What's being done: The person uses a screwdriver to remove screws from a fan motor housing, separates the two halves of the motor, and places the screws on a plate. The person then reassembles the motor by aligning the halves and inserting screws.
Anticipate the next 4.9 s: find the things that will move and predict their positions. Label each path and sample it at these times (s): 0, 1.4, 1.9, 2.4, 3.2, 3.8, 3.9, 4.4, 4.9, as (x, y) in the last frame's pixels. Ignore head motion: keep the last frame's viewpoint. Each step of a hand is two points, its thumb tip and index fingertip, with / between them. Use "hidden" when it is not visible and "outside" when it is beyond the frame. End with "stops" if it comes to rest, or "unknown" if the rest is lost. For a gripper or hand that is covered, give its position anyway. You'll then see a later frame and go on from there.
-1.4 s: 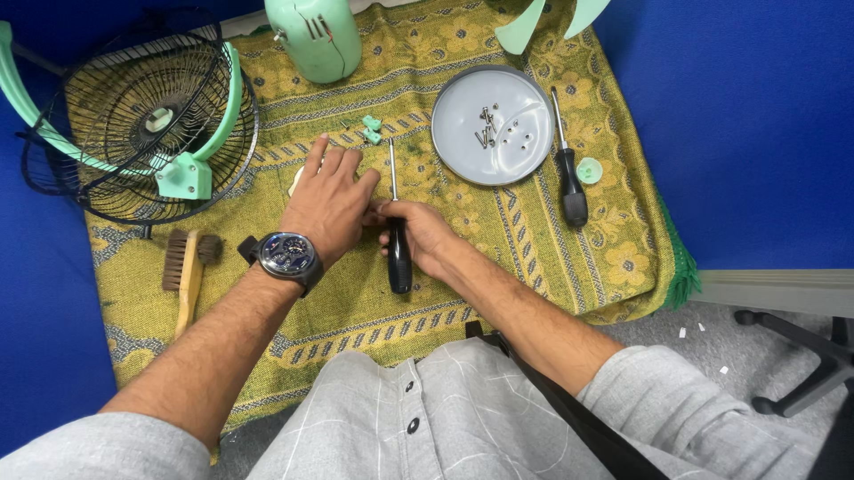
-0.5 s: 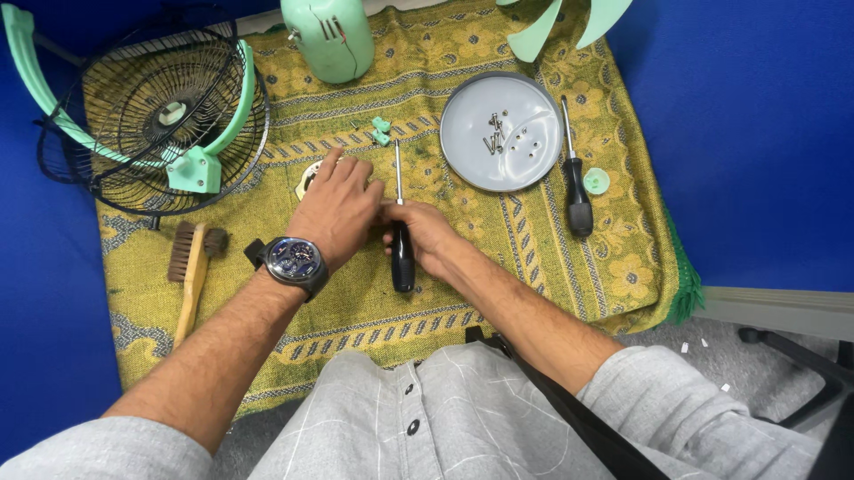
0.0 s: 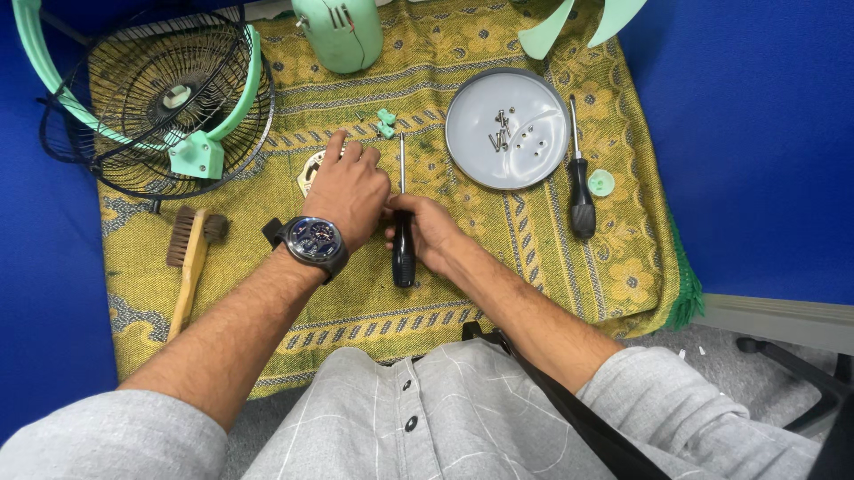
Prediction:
left hand: (377, 202)/(369, 191) (387, 213)/(374, 178) (394, 206)/(375, 169) (383, 207)/(374, 165) (390, 202)/(377, 163) (392, 205)/(379, 163) (390, 212)/(373, 175) (394, 207)/(375, 160) (392, 205)/(372, 167)

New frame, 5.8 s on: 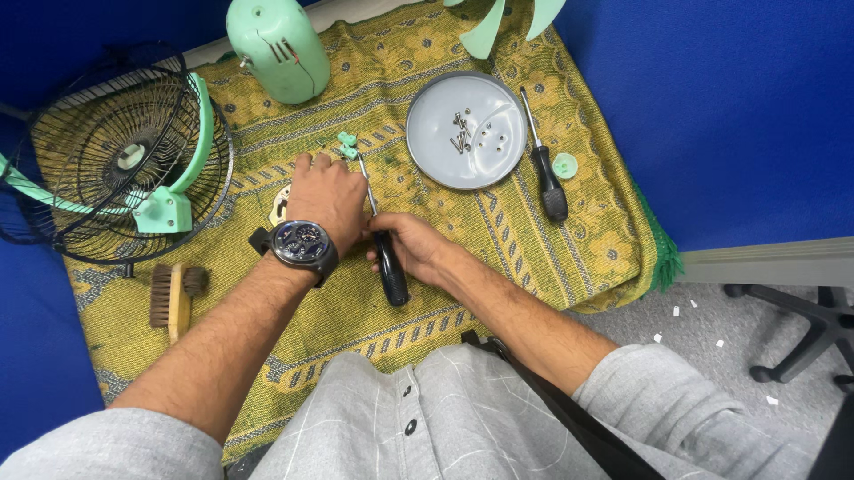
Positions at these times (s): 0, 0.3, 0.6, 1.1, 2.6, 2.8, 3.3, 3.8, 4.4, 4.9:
black-handled screwdriver: (379, 233) (381, 233) (382, 233) (381, 231) (381, 232) (381, 233) (382, 232) (384, 233) (406, 234) (362, 216)
left hand: (360, 226)/(344, 199) (362, 230)/(343, 198) (361, 219)/(347, 199) (362, 230)/(350, 207) (360, 232)/(348, 204) (364, 238)/(347, 202) (366, 242)/(344, 208) (369, 228)/(362, 219) (334, 292)/(331, 288) (322, 252)/(229, 208)
right hand: (371, 221)/(364, 230) (370, 221)/(359, 227) (371, 221)/(364, 230) (373, 219)/(363, 228) (371, 220)/(361, 228) (370, 220)/(363, 228) (371, 221)/(362, 228) (375, 220)/(366, 231) (388, 235)/(380, 226) (356, 239)/(354, 209)

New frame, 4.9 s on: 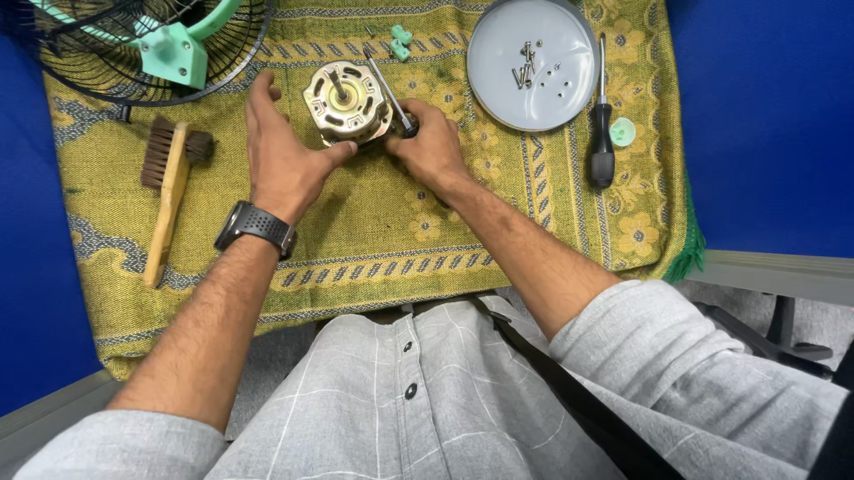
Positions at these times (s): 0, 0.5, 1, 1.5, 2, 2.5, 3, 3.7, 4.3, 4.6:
black-handled screwdriver: (404, 120) (423, 119) (465, 121) (495, 136) (483, 133) (544, 94) (597, 52) (464, 130) (439, 157) (428, 154)
small metal screw: hidden (403, 132) (420, 133) (438, 135) (457, 137) (518, 103) hidden hidden hidden hidden
left hand: (359, 144)/(270, 57) (363, 156)/(290, 81) (386, 182)/(395, 150) (421, 163)/(422, 155) (458, 137)/(454, 117) (489, 130)/(480, 113) (449, 147)/(446, 138) (396, 157)/(397, 156) (354, 146)/(282, 83) (358, 140)/(301, 61)
right hand: (392, 143)/(396, 111) (420, 136)/(417, 134) (452, 125)/(464, 130) (473, 148)/(478, 143) (465, 157)/(467, 140) (520, 109)/(527, 103) (590, 70)/(595, 54) (452, 146)/(451, 140) (424, 173)/(426, 165) (415, 172)/(415, 160)

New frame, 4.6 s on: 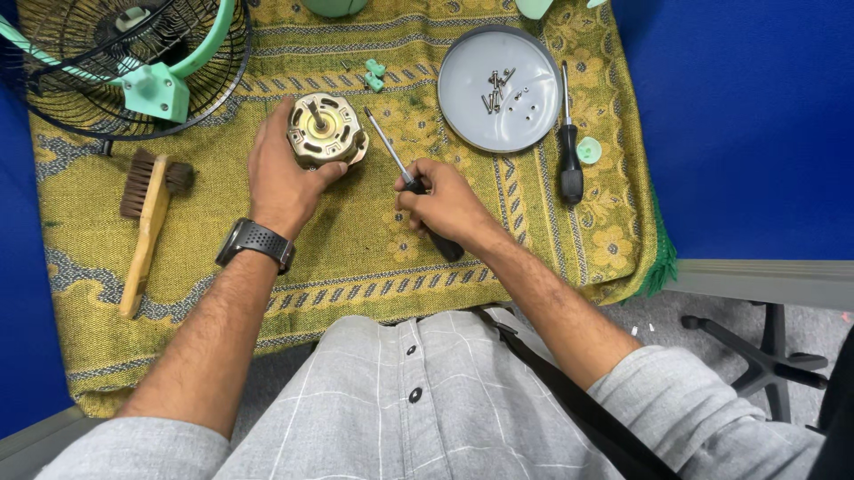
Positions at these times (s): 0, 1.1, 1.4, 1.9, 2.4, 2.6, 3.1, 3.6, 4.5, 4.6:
black-handled screwdriver: (412, 183) (405, 175) (410, 175) (401, 145) (401, 160) (400, 162) (405, 156) (397, 162) (397, 156) (401, 152)
round metal fan motor: (327, 131) (324, 131) (328, 134) (347, 158) (356, 150) stops
left hand: (344, 171)/(285, 99) (347, 175)/(275, 120) (353, 167)/(294, 99) (345, 195)/(339, 114) (367, 193)/(341, 107) (363, 198)/(344, 112) stops
right hand: (401, 200)/(400, 189) (399, 191)/(394, 178) (400, 190)/(398, 180) (374, 155)/(366, 123) (361, 180)/(376, 128) (360, 185)/(386, 151) (359, 186)/(376, 136) (357, 185)/(378, 140) (357, 185)/(378, 143) (358, 184)/(383, 155)

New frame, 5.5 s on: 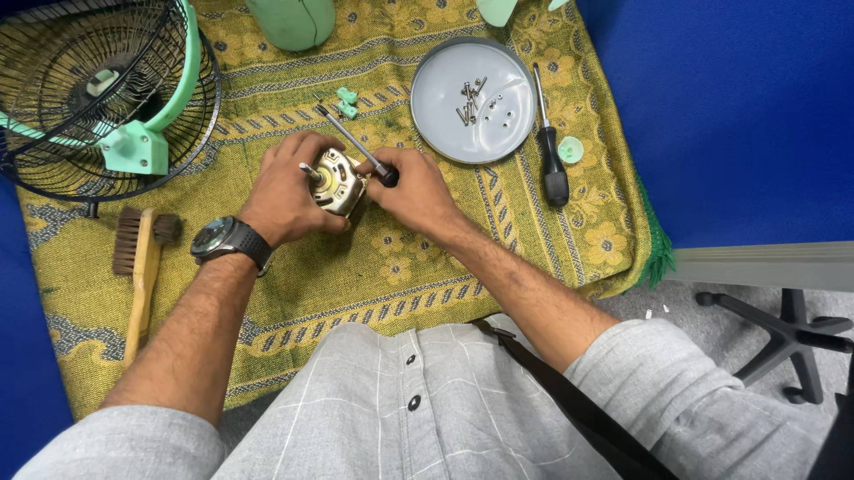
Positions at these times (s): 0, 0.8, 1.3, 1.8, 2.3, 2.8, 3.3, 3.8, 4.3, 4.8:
black-handled screwdriver: (383, 171) (388, 172) (385, 179) (387, 178) (383, 186) stops
left hand: (340, 227)/(337, 145) (349, 219)/(320, 138) (349, 223)/(313, 130) (346, 223)/(316, 132) stops
right hand: (370, 186)/(366, 173) (376, 195)/(373, 173) (374, 194)/(367, 172) (369, 194)/(374, 181) (378, 202)/(378, 194) (371, 205)/(377, 200) (367, 199)/(370, 193) stops

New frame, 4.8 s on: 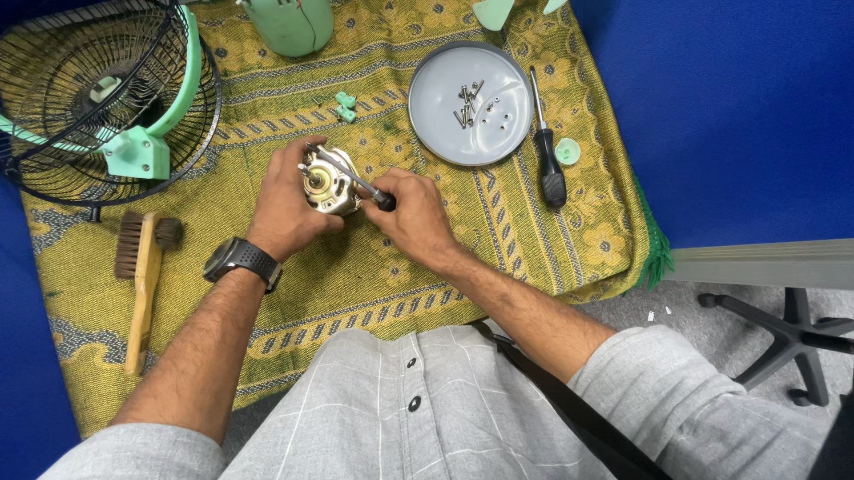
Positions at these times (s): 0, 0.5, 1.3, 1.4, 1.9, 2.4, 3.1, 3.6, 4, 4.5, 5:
black-handled screwdriver: (379, 196) (374, 192) (364, 192) (365, 192) (394, 193) (391, 207) (394, 212) (394, 206) stops
left hand: (340, 226)/(321, 139) (341, 226)/(322, 140) (339, 226)/(321, 140) (339, 226)/(321, 140) (341, 227)/(320, 138) (351, 186)/(350, 150) (372, 213)/(355, 199) (366, 206)/(356, 195) (365, 199)/(360, 182) (363, 198)/(362, 190) (365, 202)/(369, 183)

